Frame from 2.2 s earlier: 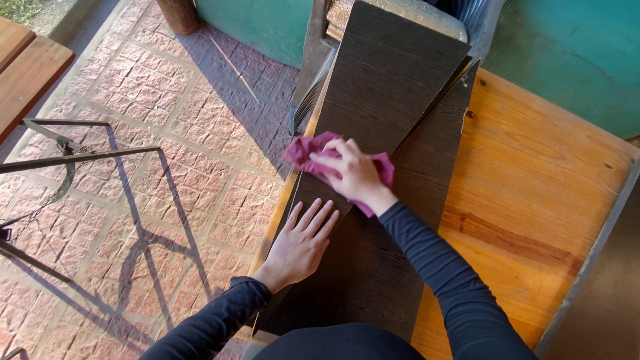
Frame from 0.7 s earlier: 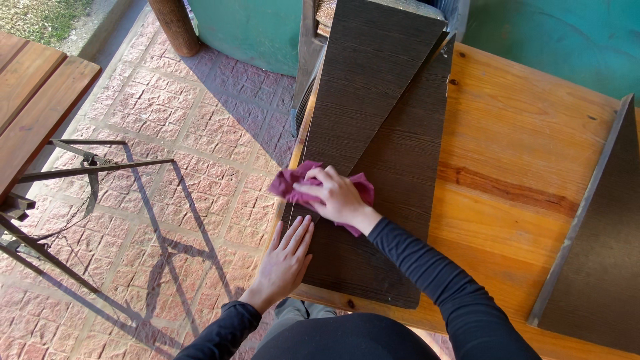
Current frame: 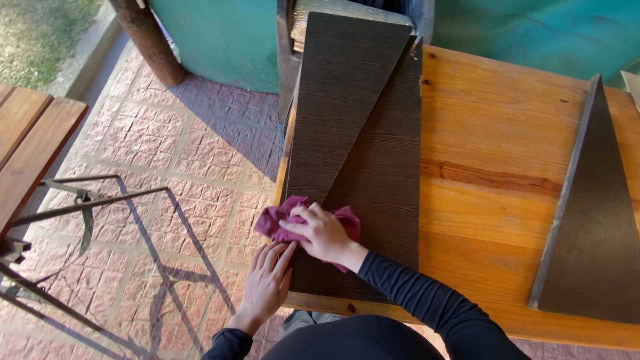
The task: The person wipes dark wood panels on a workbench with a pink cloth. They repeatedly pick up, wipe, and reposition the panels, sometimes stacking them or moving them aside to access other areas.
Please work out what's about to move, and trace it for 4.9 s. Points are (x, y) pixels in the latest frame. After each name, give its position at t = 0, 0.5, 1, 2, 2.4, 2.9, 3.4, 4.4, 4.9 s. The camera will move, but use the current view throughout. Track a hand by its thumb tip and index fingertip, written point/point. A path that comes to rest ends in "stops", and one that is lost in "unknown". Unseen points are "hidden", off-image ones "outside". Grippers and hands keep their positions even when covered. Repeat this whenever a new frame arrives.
pink cloth: (303, 228) (387, 209) (567, 254) (588, 280) outside outside outside stops
left hand: (291, 268)/(294, 243) (325, 262)/(319, 234) (520, 267)/(518, 238) (560, 274)/(556, 247) (564, 273)/(557, 246) (565, 274)/(558, 247) (565, 274)/(556, 246) (450, 182)/(443, 150) (322, 120)/(303, 92)
right hand: (298, 235)/(283, 224) (381, 203)/(376, 186) (569, 238)/(568, 226) (580, 266)/(582, 251) outside outside outside (532, 239)/(522, 215) (364, 142)/(366, 122)

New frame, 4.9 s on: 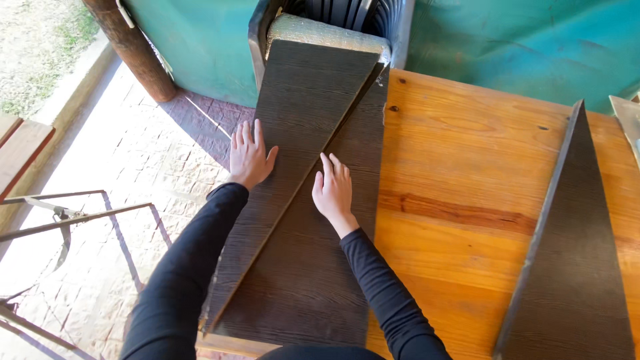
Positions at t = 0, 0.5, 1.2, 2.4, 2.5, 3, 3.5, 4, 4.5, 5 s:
dark triangular wood panel: (288, 145) (293, 139) (296, 128) (432, 156) (448, 161) (481, 164) (482, 170) (484, 172) (490, 173) (492, 174)
left hand: (278, 150)/(257, 120) (273, 108)/(266, 116) (271, 97)/(268, 101) (405, 117)/(394, 120) (421, 124)/(412, 128) (453, 133)/(446, 136) (458, 142)/(451, 144) (460, 146)/(452, 147) (471, 151)/(460, 142) (473, 152)/(467, 140)
right hand: (319, 174)/(322, 153) (322, 126)/(338, 130) (327, 126)/(341, 132) (478, 159)/(489, 157) (495, 164)/(503, 161) (525, 165)/(534, 161) (522, 170)/(528, 170) (518, 176)/(534, 173) (561, 187)/(580, 191) (564, 193)/(585, 190)

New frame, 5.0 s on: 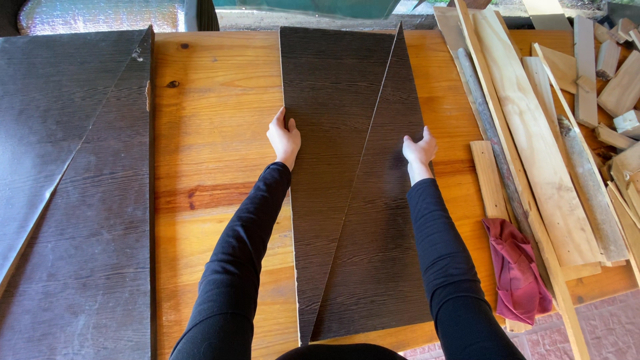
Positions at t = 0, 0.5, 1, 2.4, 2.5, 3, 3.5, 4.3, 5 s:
pink cloth: (516, 272) (516, 272) (516, 272) (516, 272) (516, 272) (513, 266) (464, 269) (407, 278) (168, 310)
left hand: (291, 119)/(282, 106) (295, 119)/(286, 108) (295, 120)/(288, 109) (334, 318)/(334, 290) (336, 317)/(335, 288) (392, 310)/(380, 280) (414, 300)/(404, 272) (403, 305)/(401, 273) (147, 344)/(143, 304)
right hand: (407, 136)/(427, 126) (410, 136)/(430, 126) (412, 138)/(432, 127) (353, 308)/(350, 281) (394, 294)/(394, 269) (508, 282)/(532, 260) (486, 277)/(488, 254) (413, 288)/(409, 263) (127, 334)/(120, 299)

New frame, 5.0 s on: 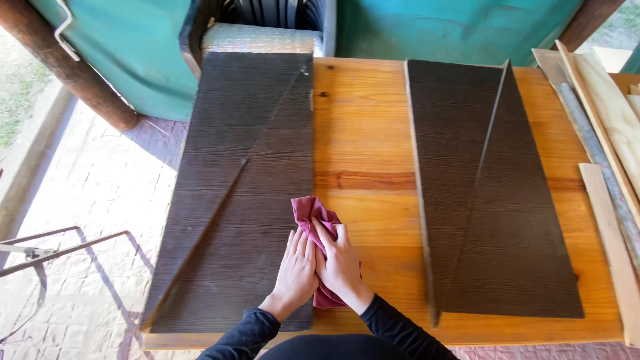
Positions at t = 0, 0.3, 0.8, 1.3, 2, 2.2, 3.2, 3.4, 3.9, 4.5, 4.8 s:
pink cloth: (322, 245) (300, 222) (315, 108) (322, 71) (315, 94) (316, 76) (302, 89) (293, 106) (298, 105) (294, 165) (301, 123)
left hand: (314, 262)/(317, 230) (292, 238)/(293, 206) (309, 123)/(305, 103) (311, 116)/(305, 97) (308, 134)/(305, 117) (307, 136)/(305, 119) (297, 153)/(297, 136) (295, 160)/(298, 142) (289, 183)/(292, 163) (284, 203)/(286, 181) (282, 221)/(283, 197)
right hand: (315, 244)/(313, 218) (292, 216)/(289, 192) (308, 103)/(309, 86) (310, 65)/(312, 53) (304, 94)/(299, 82) (304, 72)/(301, 60) (289, 85)/(286, 74) (282, 110)/(276, 102) (285, 107)/(280, 97) (284, 166)/(274, 157) (289, 125)/(281, 113)

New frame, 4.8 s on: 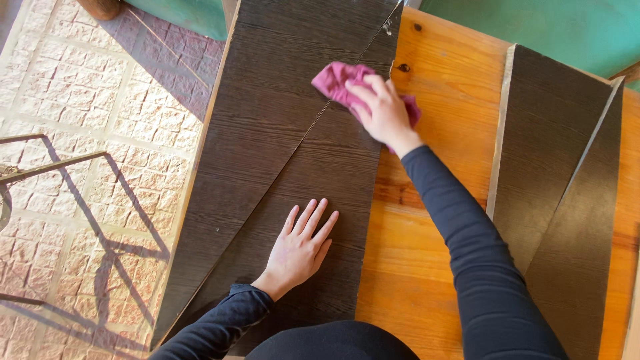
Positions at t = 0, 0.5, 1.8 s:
pink cloth: (362, 99) (341, 161) (341, 165)
left hand: (330, 241)/(339, 213) (329, 242)/(337, 216) (324, 313)/(329, 283)
right hand: (354, 105)/(347, 87) (335, 175)/(327, 160) (330, 171)/(323, 153)

